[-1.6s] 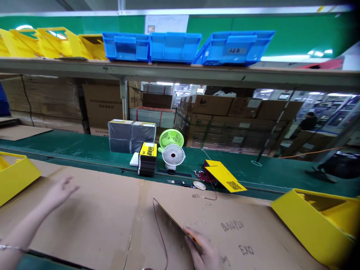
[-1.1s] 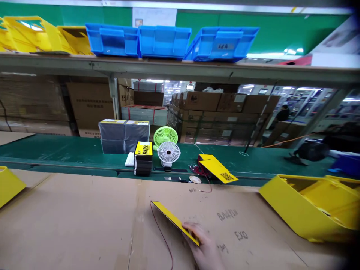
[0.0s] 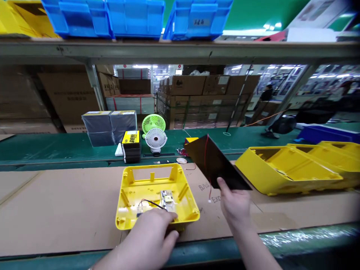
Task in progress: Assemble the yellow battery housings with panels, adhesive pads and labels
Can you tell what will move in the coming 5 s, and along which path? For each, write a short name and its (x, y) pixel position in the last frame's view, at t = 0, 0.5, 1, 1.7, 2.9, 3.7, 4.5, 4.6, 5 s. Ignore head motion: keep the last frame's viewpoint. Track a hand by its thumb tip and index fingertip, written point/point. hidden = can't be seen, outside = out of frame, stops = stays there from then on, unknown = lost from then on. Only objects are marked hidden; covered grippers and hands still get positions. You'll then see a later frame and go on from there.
yellow QR code panel with wire: (217, 164) (162, 165) (162, 166) (155, 175) (156, 180) (167, 168) (168, 174) (168, 174) (165, 177)
yellow plastic battery housing: (157, 197) (166, 205) (166, 205) (177, 209) (177, 209) (169, 190) (170, 186) (170, 185) (169, 191)
left hand: (177, 230)/(180, 217) (142, 170)/(142, 163) (143, 170)/(147, 165) (144, 175)/(150, 168) (140, 176)/(144, 175) (136, 187)/(144, 189) (149, 159)/(146, 158) (146, 152)/(143, 149) (132, 150)/(131, 140)
right hand: (218, 178)/(220, 171) (178, 166)/(176, 163) (179, 171)/(177, 169) (167, 174)/(161, 170) (166, 189)/(172, 186) (197, 183)/(192, 182) (173, 167)/(172, 161) (174, 163)/(173, 161) (177, 161)/(174, 162)

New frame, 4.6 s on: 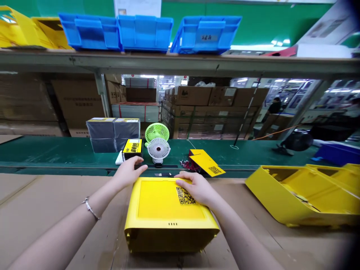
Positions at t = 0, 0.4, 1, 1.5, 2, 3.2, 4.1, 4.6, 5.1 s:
yellow plastic battery housing: (170, 215) (170, 224) stops
yellow and black printed label: hidden (134, 145) (135, 120) outside outside outside (132, 217) (128, 207) (148, 225)
white 3M backing paper: hidden hidden (135, 120) outside outside outside (189, 251) hidden hidden
left hand: (146, 165)/(143, 161) (132, 161)/(132, 149) (117, 130)/(116, 127) (160, 219)/(166, 188) (165, 239)/(197, 244) (169, 245)/(192, 248) (113, 187)/(149, 178) (106, 178)/(143, 170) (116, 188)/(149, 174)
right hand: (177, 180)/(175, 177) (179, 178)/(176, 178) (177, 184)/(177, 181) (179, 202)/(173, 196) (188, 216)/(187, 215) (189, 227)/(189, 228) (244, 261)/(247, 267) unknown

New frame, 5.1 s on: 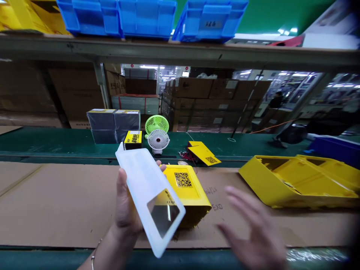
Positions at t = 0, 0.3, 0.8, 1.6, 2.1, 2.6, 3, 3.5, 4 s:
yellow plastic battery housing: (186, 198) (186, 198) (186, 198) (186, 198) (186, 198) (186, 198) (186, 198) (168, 199) (201, 184)
yellow and black printed label: (151, 198) (186, 184) (169, 180) (170, 183) (170, 183) (166, 181) (166, 181) (167, 183) hidden
left hand: (122, 168)/(151, 158) (173, 204)/(138, 151) (163, 202)/(160, 167) (156, 196)/(156, 168) (173, 191)/(165, 167) (157, 192)/(154, 166) (159, 195)/(157, 168) (140, 219)/(133, 194) (173, 197)/(173, 186)
right hand: (221, 222)/(233, 201) (197, 202)/(195, 180) (195, 195)/(192, 174) (201, 198)/(194, 175) (177, 166)/(174, 160) (179, 185)/(183, 164) (177, 192)/(176, 169) (198, 216)/(190, 213) (179, 211)/(179, 192)

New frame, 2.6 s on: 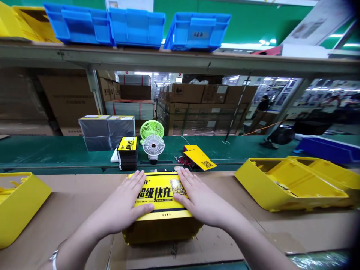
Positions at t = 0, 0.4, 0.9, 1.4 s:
yellow plastic battery housing: (163, 211) (163, 211) (163, 209) (197, 192)
left hand: (150, 204)/(148, 175) (153, 207)/(151, 177) (133, 235)/(126, 207) (169, 208)/(168, 195)
right hand: (174, 195)/(177, 171) (172, 204)/(171, 178) (196, 226)/(188, 224) (175, 223)/(174, 202)

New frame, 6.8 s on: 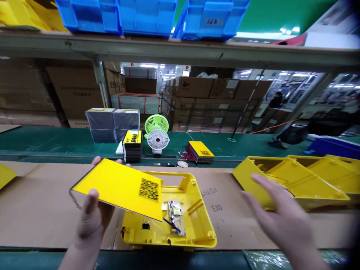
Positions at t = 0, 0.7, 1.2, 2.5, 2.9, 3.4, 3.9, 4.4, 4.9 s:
yellow plastic battery housing: (173, 211) (173, 211) (173, 211) (176, 215) (177, 214) (180, 216) (182, 216) (171, 197) (172, 199)
yellow QR code panel with wire: (121, 188) (159, 166) (161, 171) (173, 179) (170, 179) (170, 179) (167, 182) (170, 175) (170, 183)
left hand: (92, 184)/(103, 164) (140, 167)/(141, 164) (143, 172)/(146, 173) (144, 177)/(146, 177) (142, 177)/(147, 177) (143, 177)/(147, 176) (144, 179)/(147, 176) (135, 189)/(145, 188) (160, 186)/(154, 161)
right hand: (246, 196)/(254, 177) (175, 165)/(171, 160) (175, 171)/(175, 149) (154, 189)/(150, 190) (155, 192)/(145, 186) (158, 194)/(145, 185) (183, 177)/(179, 170) (198, 189)/(195, 190) (182, 189)/(181, 162)

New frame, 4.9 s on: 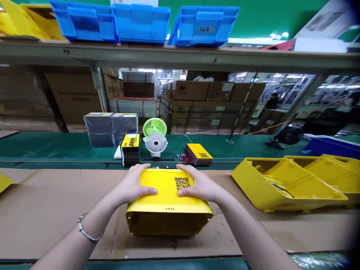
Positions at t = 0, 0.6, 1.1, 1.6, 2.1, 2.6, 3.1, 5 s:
yellow and black printed label: (130, 140) (132, 139) (129, 140) (162, 185) (155, 254) (157, 237) (162, 234) (159, 233)
white 3M backing paper: hidden hidden hidden (163, 184) (157, 251) (159, 235) (165, 233) (161, 235)
left hand: (157, 190)/(151, 165) (141, 148)/(137, 141) (122, 146)/(126, 144) (140, 156)/(138, 141) (172, 216)/(171, 200) (151, 197)/(180, 202) (164, 215)/(176, 200) (159, 195)/(182, 189)
right hand: (179, 193)/(178, 165) (181, 167)/(177, 169) (177, 174)/(176, 171) (184, 167)/(182, 165) (172, 198)/(171, 197) (177, 202)/(170, 202) (175, 201)/(170, 190) (167, 210)/(169, 215)

